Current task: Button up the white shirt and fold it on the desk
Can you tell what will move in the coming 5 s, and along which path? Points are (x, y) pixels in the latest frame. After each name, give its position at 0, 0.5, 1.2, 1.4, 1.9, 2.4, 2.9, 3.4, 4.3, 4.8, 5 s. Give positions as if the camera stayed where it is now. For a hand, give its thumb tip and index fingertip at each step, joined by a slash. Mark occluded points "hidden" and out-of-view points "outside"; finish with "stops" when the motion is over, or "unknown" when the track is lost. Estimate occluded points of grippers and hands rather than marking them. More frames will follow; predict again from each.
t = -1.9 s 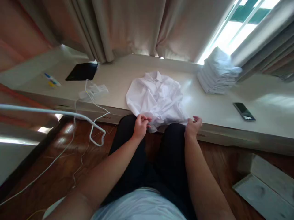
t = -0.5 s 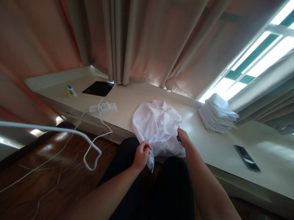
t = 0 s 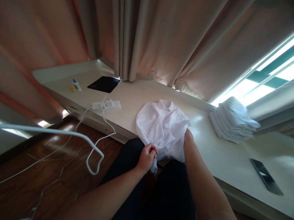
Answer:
white button-up shirt: (163, 128) (166, 131) (162, 134) (161, 133) (163, 134) (161, 137) (164, 139) (165, 141) stops
left hand: (155, 153)/(157, 153) (155, 154)/(156, 154) (156, 152)/(156, 150) (158, 153)/(158, 152) (159, 156)/(160, 158) (162, 165)/(160, 159) (165, 174)/(167, 170) (163, 171)/(165, 169) (160, 167)/(165, 164) (163, 172)/(162, 168) (161, 167)/(161, 168)

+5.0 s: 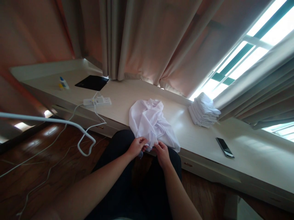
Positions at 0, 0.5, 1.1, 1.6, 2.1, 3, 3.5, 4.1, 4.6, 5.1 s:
right hand: (156, 143)/(155, 144) (157, 143)/(155, 144) (155, 145)/(154, 146) (154, 145)/(152, 145) (153, 146)/(151, 144) (164, 142)/(163, 142) (153, 147)/(151, 142) (152, 147)/(149, 141) (151, 147)/(148, 141) (151, 145)/(151, 144)

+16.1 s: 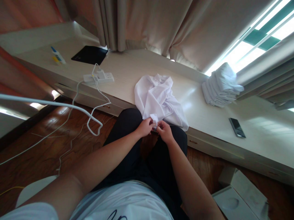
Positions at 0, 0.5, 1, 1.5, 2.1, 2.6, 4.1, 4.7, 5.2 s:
left hand: (156, 125)/(156, 124) (156, 125)/(154, 125) (157, 125)/(154, 125) (157, 125)/(154, 125) (159, 123)/(157, 123) (159, 124)/(157, 124) (159, 127)/(162, 123) (154, 118)/(155, 118) (160, 123)/(162, 122)
right hand: (157, 128)/(157, 127) (157, 127)/(157, 127) (157, 127)/(157, 127) (158, 128)/(157, 127) (159, 125)/(159, 125) (159, 125)/(159, 126) (164, 123)/(162, 122) (162, 125)/(160, 123) (166, 123)/(165, 125)

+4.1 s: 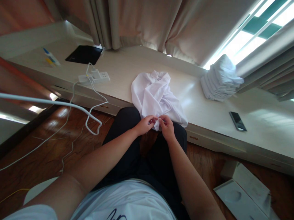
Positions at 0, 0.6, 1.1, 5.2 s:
left hand: (156, 124)/(159, 120) (151, 115)/(152, 116) (157, 120)/(159, 119) unknown
right hand: (161, 120)/(159, 119) (159, 122)/(157, 120) (163, 120)/(162, 122) (164, 115)/(162, 118)

